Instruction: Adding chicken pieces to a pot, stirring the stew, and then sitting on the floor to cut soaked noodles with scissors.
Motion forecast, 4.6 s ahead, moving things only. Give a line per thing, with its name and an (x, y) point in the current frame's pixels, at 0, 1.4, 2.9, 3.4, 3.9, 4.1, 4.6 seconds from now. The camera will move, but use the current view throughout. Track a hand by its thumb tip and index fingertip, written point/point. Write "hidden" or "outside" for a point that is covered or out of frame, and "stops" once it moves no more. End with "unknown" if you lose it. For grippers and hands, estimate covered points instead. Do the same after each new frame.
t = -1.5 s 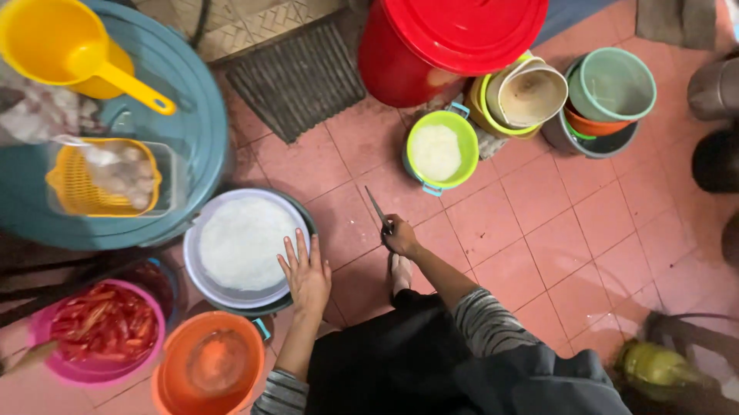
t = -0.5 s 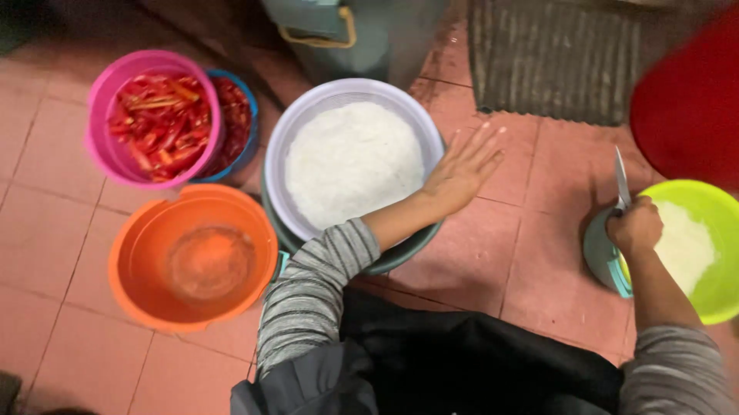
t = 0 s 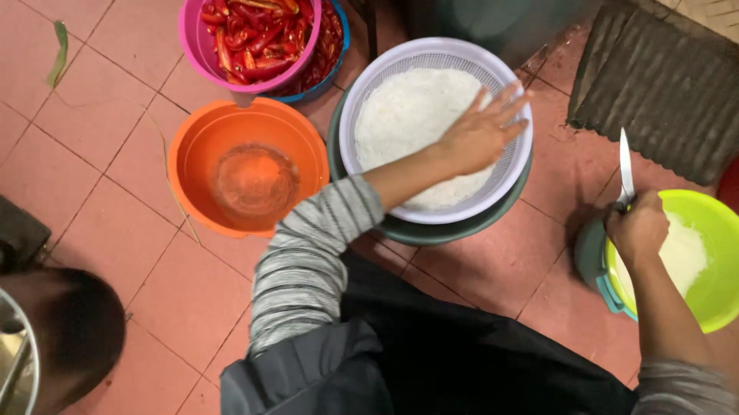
black-handled scissors: (627, 184) (692, 157) (736, 352) (660, 388) (690, 295) (581, 187) (434, 144)
orange plastic basin: (248, 168) (532, 106) outside outside (702, 336) stops
left hand: (493, 144)/(525, 121) (441, 181)/(447, 178) (645, 259)/(653, 258) (574, 194)/(587, 163) (418, 104)/(413, 98) (295, 119)/(292, 115) (341, 138)/(349, 135)
right hand: (615, 206)/(636, 206) (661, 160)/(653, 155) (716, 338)/(717, 337) (656, 375)/(653, 375) (688, 299)/(694, 297) (575, 214)/(584, 200) (443, 169)/(444, 149)

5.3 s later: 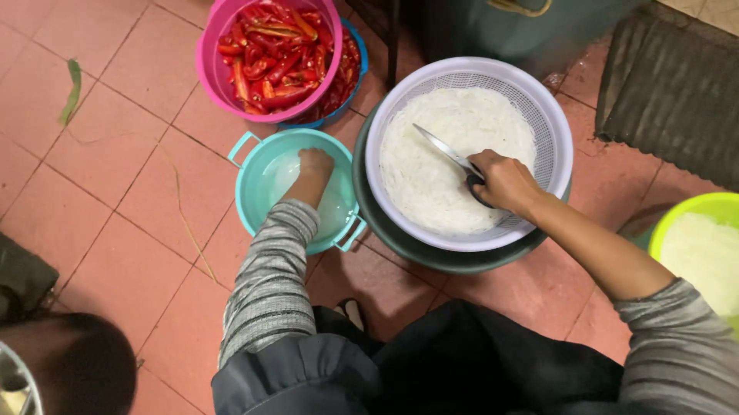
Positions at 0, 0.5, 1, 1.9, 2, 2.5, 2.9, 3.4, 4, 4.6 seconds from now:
black-handled scissors: (460, 161) (464, 166) (479, 157) (489, 161) (484, 159) (490, 150) (493, 142) (504, 144) (510, 147) (504, 146)
bunch of soaked white noodles: (294, 184) (298, 184) (320, 181) (336, 201) (339, 204) (344, 221) stops
left hand: (327, 163)/(325, 160) (302, 186)/(302, 178) (318, 166)/(322, 160) (332, 173)/(330, 161) (338, 181)/(336, 165) (400, 158)/(399, 157) (468, 187)/(471, 178) (464, 186)/(467, 182) (452, 163)/(449, 161) (439, 148)/(450, 144)
right hand: (475, 184)/(468, 161) (480, 190)/(473, 166) (491, 184)/(487, 159) (498, 190)/(498, 169) (495, 187)/(494, 166) (483, 182)/(489, 170) (485, 178)/(488, 163) (492, 179)/(497, 162) (505, 183)/(506, 167) (501, 182)/(502, 165)

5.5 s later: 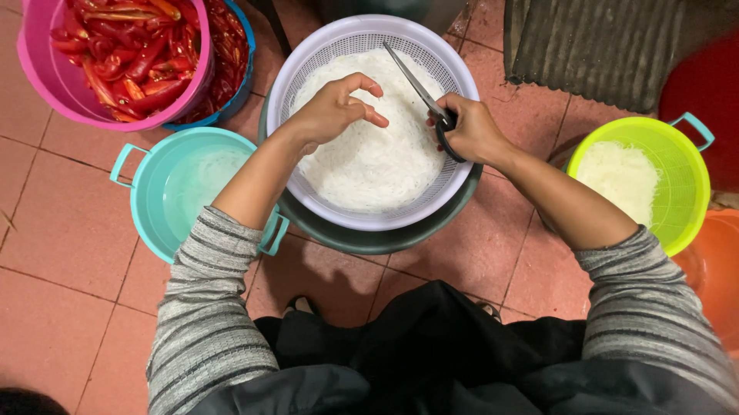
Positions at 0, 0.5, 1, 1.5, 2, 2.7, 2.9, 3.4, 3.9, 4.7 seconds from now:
black-handled scissors: (428, 100) (424, 99) (443, 110) (427, 112) (438, 114) (425, 111) (421, 110) (418, 116) (424, 122) (411, 124)
bunch of soaked white noodles: (217, 175) (217, 175) (217, 175) (247, 177) (205, 166) (91, 144) (112, 143) (72, 134) (201, 166) (210, 161)
left hand: (367, 109)/(381, 96) (369, 114)/(374, 98) (284, 117)/(282, 113) (283, 218)/(280, 180) (273, 173)/(274, 158) (236, 141)/(224, 130) (232, 145)/(217, 122) (214, 130)/(209, 116) (282, 186)/(272, 156) (292, 177)/(286, 160)
right hand: (435, 135)/(431, 118) (431, 133)/(428, 117) (448, 141)/(448, 122) (437, 139)/(436, 125) (444, 144)/(444, 129) (438, 138)/(434, 125) (434, 137)/(430, 126) (431, 142)/(429, 130) (435, 148)/(434, 133) (421, 151)/(419, 137)

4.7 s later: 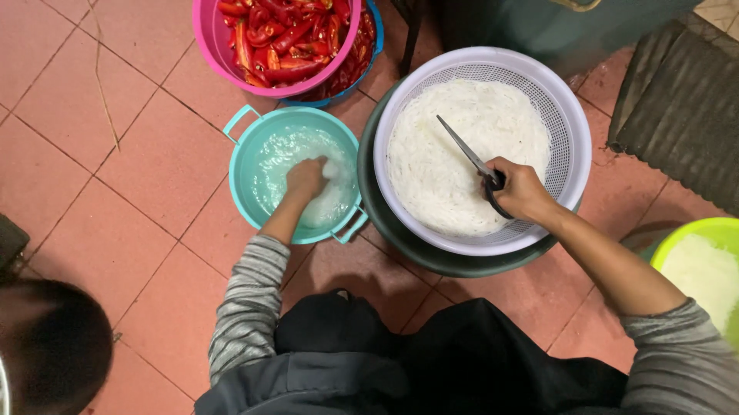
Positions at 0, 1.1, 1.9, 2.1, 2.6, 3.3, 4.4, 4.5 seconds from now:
black-handled scissors: (477, 164) (456, 151) (450, 183) (455, 189) (442, 187) (433, 175) (432, 188) (433, 196)
bunch of soaked white noodles: (329, 179) (283, 149) (467, 111) (483, 109) (492, 119) (489, 126) (497, 151) (493, 144)
left hand: (329, 179)/(326, 161) (273, 145)/(269, 118) (459, 101)/(475, 74) (472, 108)/(488, 80) (482, 116)/(496, 93) (480, 122)/(495, 91) (488, 144)/(505, 125) (484, 139)/(501, 121)
right hand: (481, 192)/(481, 177) (463, 180)/(460, 164) (442, 210)/(456, 191) (447, 215)/(456, 198) (428, 212)/(445, 198) (417, 192)/(430, 187) (417, 206)/(431, 198) (426, 224)/(441, 209)

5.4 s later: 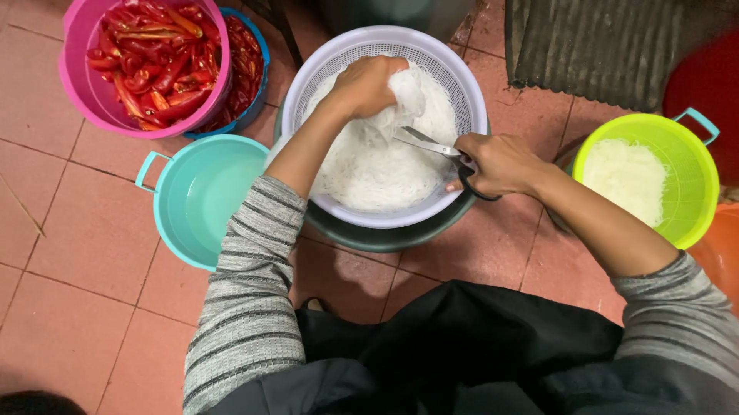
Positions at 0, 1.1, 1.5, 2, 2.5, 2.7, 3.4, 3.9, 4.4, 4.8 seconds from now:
black-handled scissors: (447, 152) (460, 140) (432, 144) (471, 166) (468, 166) (470, 165) (451, 150) (446, 146) (449, 154) (472, 118)
bunch of soaked white noodles: (400, 101) (420, 111) (425, 108) (374, 136) (297, 156) (294, 157) (318, 168) (299, 166) (285, 172) (285, 172)
left hand: (396, 98)/(410, 77) (401, 113)/(422, 97) (411, 107)/(422, 90) (372, 133)/(401, 91) (340, 161)/(339, 165) (332, 156)/(334, 157) (354, 120)/(354, 117) (366, 124)/(365, 119) (373, 109)/(376, 97) (339, 134)/(336, 117)
right hand: (449, 193)/(464, 160) (467, 164)/(467, 139) (437, 180)/(439, 143) (494, 186)/(494, 171) (488, 192)/(492, 169) (490, 191)/(492, 168) (459, 190)/(470, 153) (454, 185)/(464, 147) (460, 188)/(469, 156) (472, 154)/(492, 128)

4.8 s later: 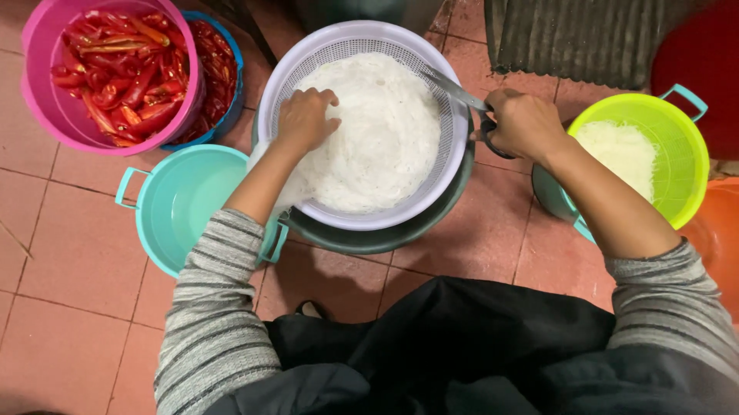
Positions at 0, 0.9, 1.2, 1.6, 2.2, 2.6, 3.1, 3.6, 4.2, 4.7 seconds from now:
black-handled scissors: (471, 103) (433, 124) (427, 129) (408, 141) (399, 142) (404, 138) (419, 154) (416, 158) (402, 140) (399, 149)
bunch of soaked white noodles: (275, 171) (275, 177) (281, 179) (272, 161) (352, 121) (353, 128) (354, 92) (344, 114) (342, 133) (346, 133)
left hand: (336, 123)/(333, 106) (293, 211)/(254, 157) (276, 191)/(269, 177) (260, 158)/(256, 147) (327, 121)/(333, 119) (328, 131)/(346, 112) (336, 104)/(334, 92) (336, 147)/(319, 94) (311, 126)/(314, 122) (321, 124)/(325, 122)
right hand: (472, 140)/(491, 113) (448, 156)/(456, 134) (443, 157)/(447, 134) (421, 175)/(423, 143) (406, 168)/(411, 147) (418, 173)/(421, 135) (429, 191)/(440, 164) (431, 195)/(439, 165) (419, 178)/(426, 137) (420, 173)/(427, 146)

